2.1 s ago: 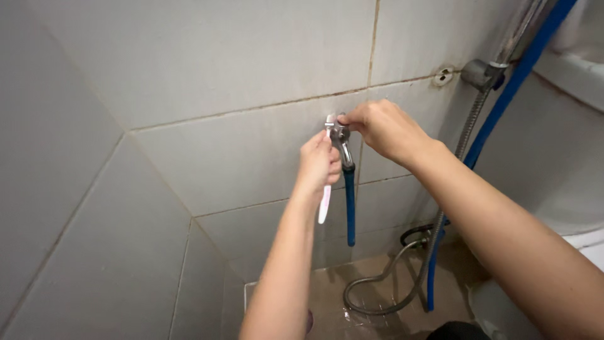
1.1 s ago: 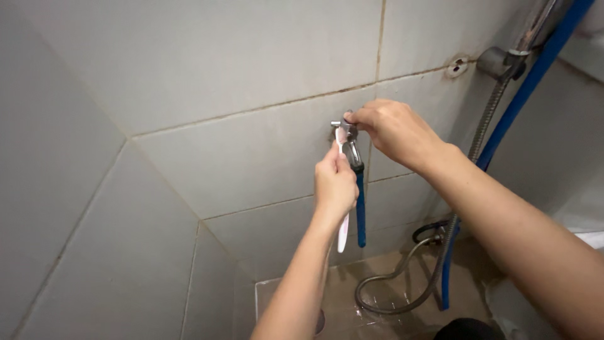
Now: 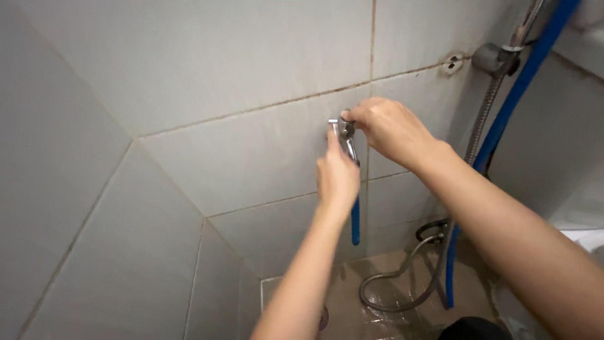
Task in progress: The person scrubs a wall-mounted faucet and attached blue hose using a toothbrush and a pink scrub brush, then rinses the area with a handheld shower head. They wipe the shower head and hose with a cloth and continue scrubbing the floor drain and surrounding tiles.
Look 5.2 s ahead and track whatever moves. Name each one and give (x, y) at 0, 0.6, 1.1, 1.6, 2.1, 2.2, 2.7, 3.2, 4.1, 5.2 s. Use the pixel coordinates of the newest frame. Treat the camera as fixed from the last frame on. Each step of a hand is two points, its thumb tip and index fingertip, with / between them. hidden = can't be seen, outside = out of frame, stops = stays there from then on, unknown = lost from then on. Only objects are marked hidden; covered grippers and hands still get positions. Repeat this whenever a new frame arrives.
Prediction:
white and pink toothbrush: hidden hidden (337, 204) (379, 163) (407, 134) (407, 143) (377, 145) (369, 179) (369, 167) (355, 161)
left hand: (342, 156)/(332, 129) (387, 179)/(389, 168) (330, 188)/(345, 194) (353, 78)/(357, 116) (365, 91)/(368, 120) (364, 92)/(370, 117) (359, 92)/(367, 112) (356, 95)/(361, 118) (359, 91)/(358, 116) (358, 87)/(361, 111)
right hand: (358, 123)/(346, 115) (356, 127)/(344, 118) (364, 207)/(346, 200) (381, 169)/(377, 167) (409, 135)/(409, 130) (413, 148)/(410, 150) (382, 150)/(380, 149) (372, 182)/(367, 181) (373, 171)/(371, 171) (356, 161)/(357, 168)

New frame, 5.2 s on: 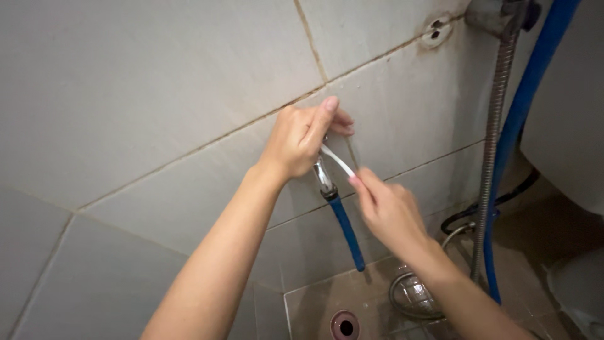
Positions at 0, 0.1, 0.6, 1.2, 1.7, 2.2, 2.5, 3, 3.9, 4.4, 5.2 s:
white and pink toothbrush: (352, 176) (343, 150) (351, 170) (358, 175) (347, 147) (367, 163) (395, 155) (392, 244) (393, 203) (391, 238) (388, 240)
short blue hose: (346, 233) (346, 233) (346, 233) (346, 233) (346, 233) (346, 233) (333, 251) (338, 237) (339, 251) (333, 246) (324, 259)
left hand: (332, 98)/(346, 122) (334, 99)/(347, 123) (329, 93)/(346, 116) (315, 241)/(323, 230) (339, 260)/(348, 256) (346, 270)/(354, 266) (365, 271)/(355, 248) (355, 267)/(369, 255) (365, 279)/(377, 272) (360, 276)/(375, 273) (350, 262)/(356, 251)
right hand: (352, 176)/(357, 183) (347, 157)/(352, 161) (351, 175)/(357, 179) (361, 176)/(361, 172) (363, 159)/(354, 146) (369, 172)/(370, 175) (397, 166)/(390, 180) (394, 239)/(402, 243) (400, 210)/(414, 210) (394, 246)/(388, 240) (390, 235)/(393, 243)

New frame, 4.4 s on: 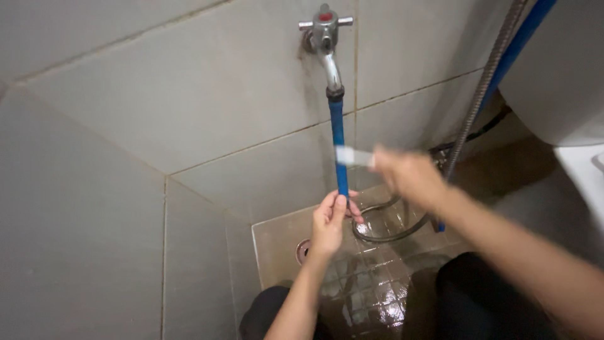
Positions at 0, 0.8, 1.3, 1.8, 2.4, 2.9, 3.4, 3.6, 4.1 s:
white and pink toothbrush: (376, 161) (375, 161) (355, 182) (393, 198) outside outside hidden hidden hidden
pink scrub brush with white bristles: hidden hidden hidden outside outside (581, 169) (523, 144) (457, 153) (382, 93)
short blue hose: (339, 151) (347, 151) (370, 151) (368, 142) (532, 127) (532, 127) (532, 127) (462, 116) (362, 92)
left hand: (341, 197)/(354, 195) (338, 180)/(343, 171) (337, 179)/(351, 188) (320, 185)/(331, 185) outside outside (517, 162)/(503, 130) (427, 136)/(419, 111) (351, 115)/(353, 97)
right hand: (379, 167)/(373, 162) (379, 155)/(378, 164) (361, 184)/(352, 191) (413, 200)/(412, 201) outside outside (593, 121)/(599, 77) (479, 145)/(515, 99) (402, 57)/outside

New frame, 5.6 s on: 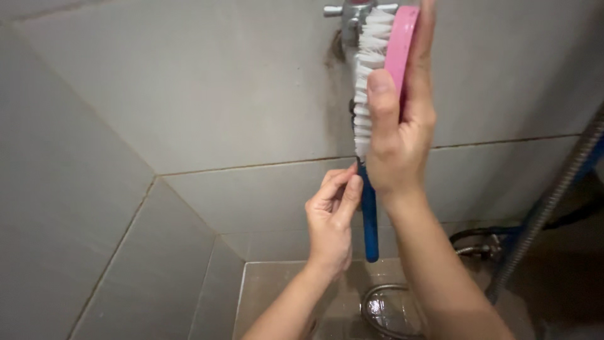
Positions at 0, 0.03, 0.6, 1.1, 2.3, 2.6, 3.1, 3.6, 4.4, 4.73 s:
pink scrub brush with white bristles: (382, 80) (384, 85) (379, 143) (388, 160) (389, 85) (370, 207) (384, 194) (398, 157) (365, 128) (383, 177)
short blue hose: (367, 189) (365, 189) (374, 216) (366, 177) (379, 197) (362, 186) (357, 189) (370, 199) (376, 204) (392, 203)
left hand: (358, 179)/(363, 168) (357, 179)/(363, 168) (362, 182)/(369, 168) (360, 128)/(371, 140) (366, 144)/(365, 128) (367, 144)/(365, 129) (367, 147)/(365, 135) (372, 147)/(361, 148) (348, 138)/(368, 127) (376, 184)/(369, 153)
right hand: (384, 102)/(431, 45) (381, 116)/(426, 60) (376, 149)/(420, 89) (395, 158)/(419, 105) (399, 96)/(428, 37) (370, 208)/(396, 165) (382, 201)/(397, 159) (423, 132)/(365, 128) (391, 80)/(392, 92) (384, 77)/(385, 109)

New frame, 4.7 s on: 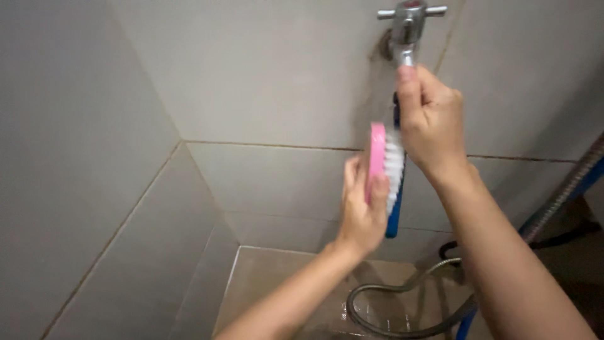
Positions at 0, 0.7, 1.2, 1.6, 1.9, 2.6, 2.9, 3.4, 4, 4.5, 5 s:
pink scrub brush with white bristles: (385, 170) (366, 127) (380, 195) (381, 220) (419, 280) (454, 210) (450, 152) (433, 109) (338, 103) (339, 99) (355, 113)
chrome handheld shower head: hidden hidden hidden hidden hidden hidden outside hidden outside (443, 91) (427, 113)
short blue hose: (400, 175) (391, 178) (390, 171) (391, 176) (398, 157) stops
left hand: (383, 167)/(379, 140) (367, 152)/(362, 129) (385, 202)/(368, 164) (396, 235)/(373, 195) (421, 301)/(420, 259) (448, 226)/(446, 176) (444, 165)/(448, 119) (422, 119)/(419, 80) (322, 119)/(334, 85) (349, 89)/(346, 79) (370, 104)/(376, 97)
right hand: (405, 68)/(401, 99) (393, 82)/(386, 112) (382, 83)/(387, 117) (376, 95)/(380, 120) unknown

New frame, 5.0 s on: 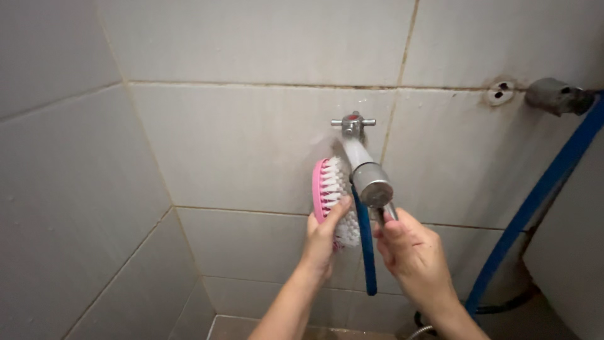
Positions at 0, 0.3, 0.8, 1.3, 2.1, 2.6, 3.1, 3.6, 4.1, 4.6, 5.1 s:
pink scrub brush with white bristles: (334, 202) (335, 225) (319, 222) (319, 212) (328, 226) (323, 235) (327, 240) (330, 236) (319, 226) (317, 209) (326, 220)
chrome handheld shower head: (383, 210) (389, 215) (399, 216) (370, 250) (416, 203) (399, 255) (385, 291) (405, 198) (479, 173) (476, 207) (410, 233)
short blue hose: (367, 241) (367, 241) (338, 251) (339, 250) (342, 246) (346, 246) (356, 238) (341, 240) (337, 238) (347, 247) (347, 247)
left hand: (344, 198)/(351, 192) (328, 218)/(358, 216) (323, 221)/(343, 219) (323, 205)/(329, 204) (340, 232)/(340, 220) (334, 243)/(333, 229) (336, 250)/(334, 233) (336, 238)/(338, 225) (329, 227)/(330, 218) (324, 209)/(323, 199) (330, 214)/(329, 206)
right hand: (394, 220)/(376, 234) (402, 226)/(378, 238) (411, 227)/(385, 242) (375, 260)/(371, 275) (433, 218)/(403, 245) (409, 256)/(410, 297) (394, 290)/(417, 328) (417, 205)/(402, 234) (490, 187)/(460, 214) (486, 229)/(462, 244) (416, 243)/(410, 266)

